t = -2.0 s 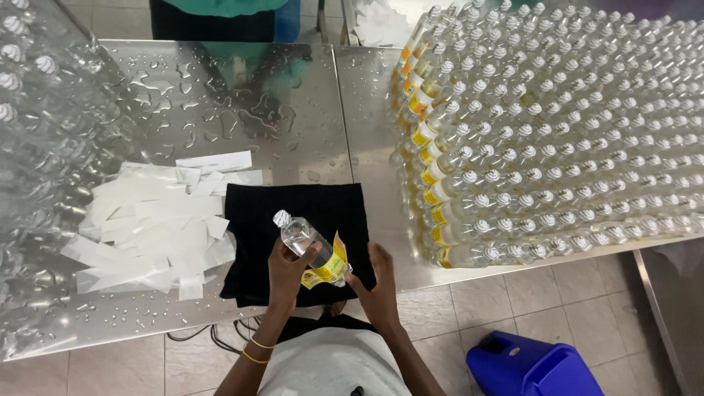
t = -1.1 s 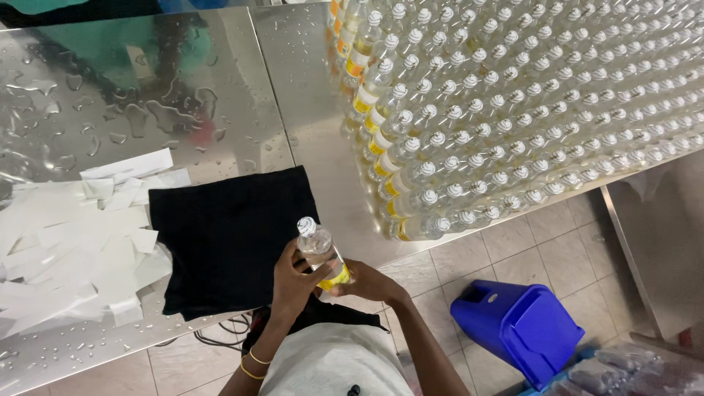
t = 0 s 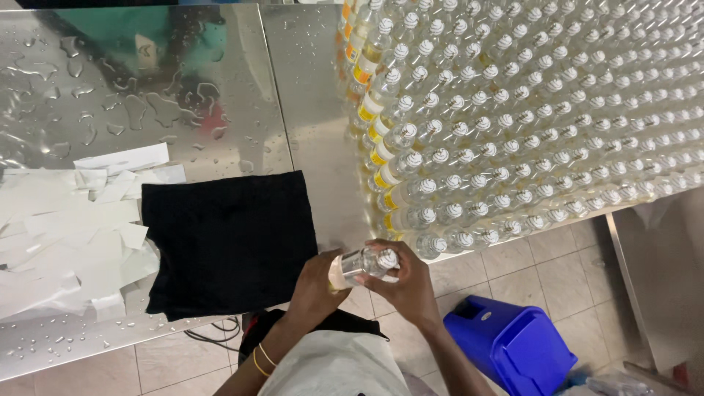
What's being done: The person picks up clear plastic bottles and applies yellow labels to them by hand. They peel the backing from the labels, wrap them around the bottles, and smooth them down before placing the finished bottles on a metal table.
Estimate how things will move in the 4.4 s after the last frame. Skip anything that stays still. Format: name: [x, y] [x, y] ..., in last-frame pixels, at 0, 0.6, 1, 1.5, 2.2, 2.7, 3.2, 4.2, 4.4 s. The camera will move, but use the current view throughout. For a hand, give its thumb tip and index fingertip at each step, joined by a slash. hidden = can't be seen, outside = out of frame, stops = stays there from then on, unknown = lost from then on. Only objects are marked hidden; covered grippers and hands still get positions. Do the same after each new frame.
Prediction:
clear plastic bottle with white cap: [363, 266] [359, 71] [356, 71] stops
yellow bottle label: [340, 273] [351, 87] [348, 85] stops
clear plastic bottle with white cap: hidden hidden hidden hidden outside [185, 254] [234, 248] stops
yellow bottle label: hidden hidden hidden outside outside outside [118, 218] [6, 383] outside
left hand: [351, 281]/[343, 252] [225, 298]/[194, 280] [171, 304]/[170, 284] outside outside outside [23, 244]/[16, 237] outside outside
right hand: [359, 277]/[370, 246] [349, 76]/[354, 49] [328, 84]/[320, 46] outside outside [178, 223]/[206, 198] [188, 227]/[204, 190] outside outside

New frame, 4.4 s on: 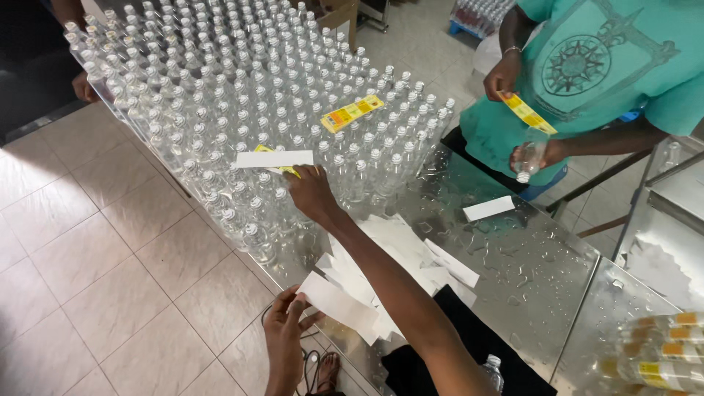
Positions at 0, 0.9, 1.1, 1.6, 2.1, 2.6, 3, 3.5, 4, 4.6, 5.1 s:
yellow bottle label: [339, 307] [487, 379] outside outside outside outside outside [505, 392] outside outside outside
label with white backing: [275, 160] hidden hidden hidden hidden hidden [360, 181] stops
left hand: [301, 295]/[305, 288] [475, 369]/[476, 365] outside/[500, 394] outside outside [472, 384]/[458, 349] [506, 383]/[510, 377] [487, 373]/[488, 366] [485, 373]/[483, 367] [520, 387]/[524, 377] outside/[492, 390]
right hand: [294, 184]/[287, 173] [482, 380]/[494, 365] outside outside outside outside outside/[532, 380] [499, 388]/[505, 366] outside/[525, 393] outside outside

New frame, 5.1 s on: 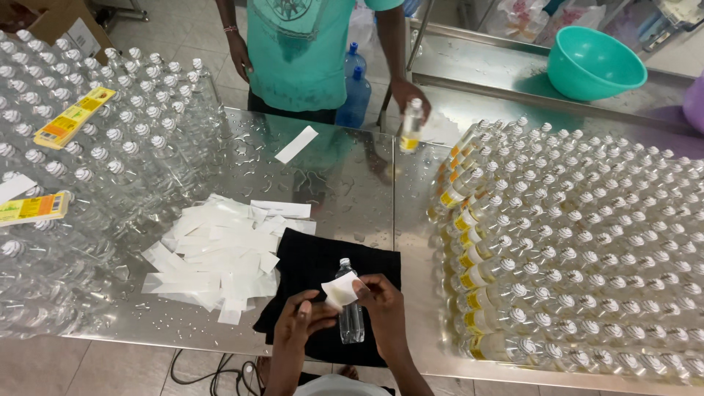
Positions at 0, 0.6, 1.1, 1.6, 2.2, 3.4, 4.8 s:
yellow bottle label: [341, 290] [327, 325] [308, 273] [339, 278] [330, 309] [342, 296] [278, 275]
white label backing strip: hidden hidden [244, 269] [172, 253] stops
left hand: [308, 305]/[316, 292] [313, 298]/[322, 290] [213, 261]/[222, 256] [198, 256]/[162, 268] [328, 300]/[331, 298] [338, 285]/[338, 276] [233, 274]/[228, 267]
right hand: [356, 284]/[355, 285] [326, 303]/[322, 300] [347, 276]/[345, 279] [351, 279]/[349, 279] [329, 303]/[329, 278] [360, 283]/[356, 276] [354, 247]/[348, 246]

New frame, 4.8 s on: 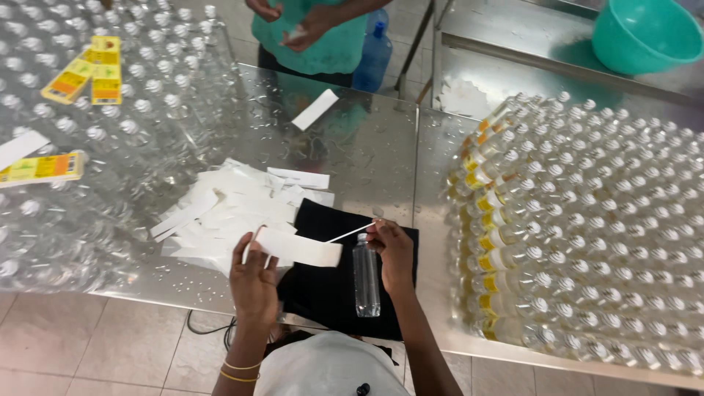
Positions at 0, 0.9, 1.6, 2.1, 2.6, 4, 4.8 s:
clear plastic bottle with white cap: [366, 277] [366, 277] [366, 277] [366, 277] [366, 277] [366, 271] [353, 265]
yellow bottle label: [299, 249] [265, 297] [370, 281] [377, 290] [375, 291] [373, 290] [369, 292]
thin white paper sliver: [351, 232] [311, 209] stops
left hand: [254, 246]/[249, 238] [277, 304]/[271, 276] [297, 307]/[298, 277] [352, 294]/[353, 300] [351, 294]/[348, 298] [357, 297]/[351, 298] [354, 268]/[335, 245]
right hand: [377, 224]/[370, 222] [301, 262]/[283, 272] [386, 282]/[383, 287] [392, 295]/[389, 302] [385, 294]/[383, 298] [369, 303]/[388, 290] [363, 299]/[376, 269]

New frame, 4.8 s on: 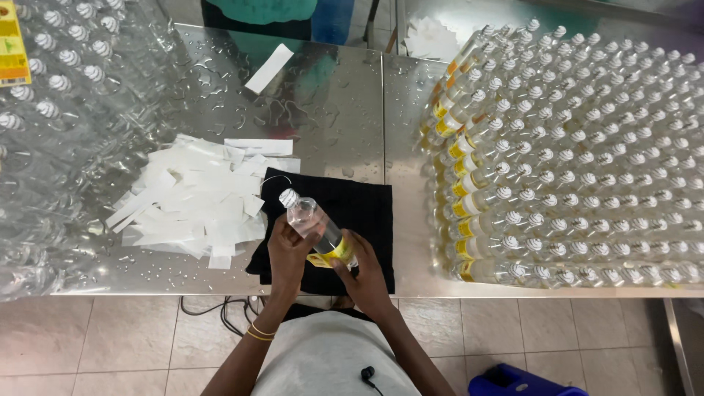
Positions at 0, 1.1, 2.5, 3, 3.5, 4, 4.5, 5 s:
clear plastic bottle with white cap: [317, 229] [363, 221] [457, 272] [463, 275] stops
yellow bottle label: [332, 254] [344, 239] [445, 273] stops
clear plastic bottle with white cap: hidden hidden hidden hidden outside outside outside [91, 281]
left hand: [320, 232]/[298, 211] [372, 243]/[340, 187] [379, 262]/[367, 235] [317, 270]/[325, 212] [93, 286]/[105, 235] [28, 287]/outside [30, 263]/outside [126, 270]/[77, 278]
right hand: [332, 261]/[343, 230] [360, 219]/[370, 187] [465, 281]/[469, 255] [351, 207]/[326, 175] [89, 183]/[80, 163] [14, 164]/outside outside outside

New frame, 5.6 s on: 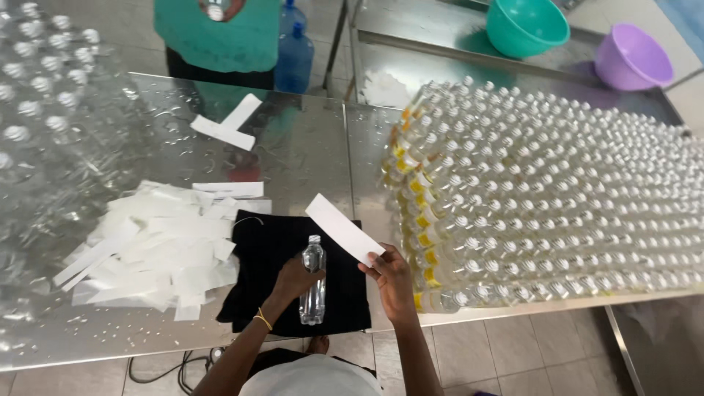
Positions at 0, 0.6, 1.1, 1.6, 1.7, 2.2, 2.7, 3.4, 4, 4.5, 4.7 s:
yellow bottle label: [344, 231] [354, 274] [347, 266] [346, 272] [343, 275] [338, 278] [334, 270] [331, 270] [305, 254] [302, 264] [309, 277]
left hand: [322, 273]/[310, 265] [324, 275]/[322, 260] [332, 262]/[336, 258] [329, 263]/[335, 260] [328, 262]/[335, 261] [330, 263]/[337, 264] [321, 258]/[325, 254] [312, 260]/[317, 255] [306, 265]/[310, 259] [284, 251]/[290, 248] [306, 257]/[306, 244]
right hand: [371, 256]/[375, 247] [370, 260]/[365, 245] [345, 274]/[352, 250] [335, 275]/[337, 254] [335, 274]/[334, 254] [339, 260]/[333, 255] [347, 256]/[345, 248] [344, 256]/[341, 252] [318, 259]/[315, 252] [323, 278]/[319, 276] [341, 262]/[336, 251]

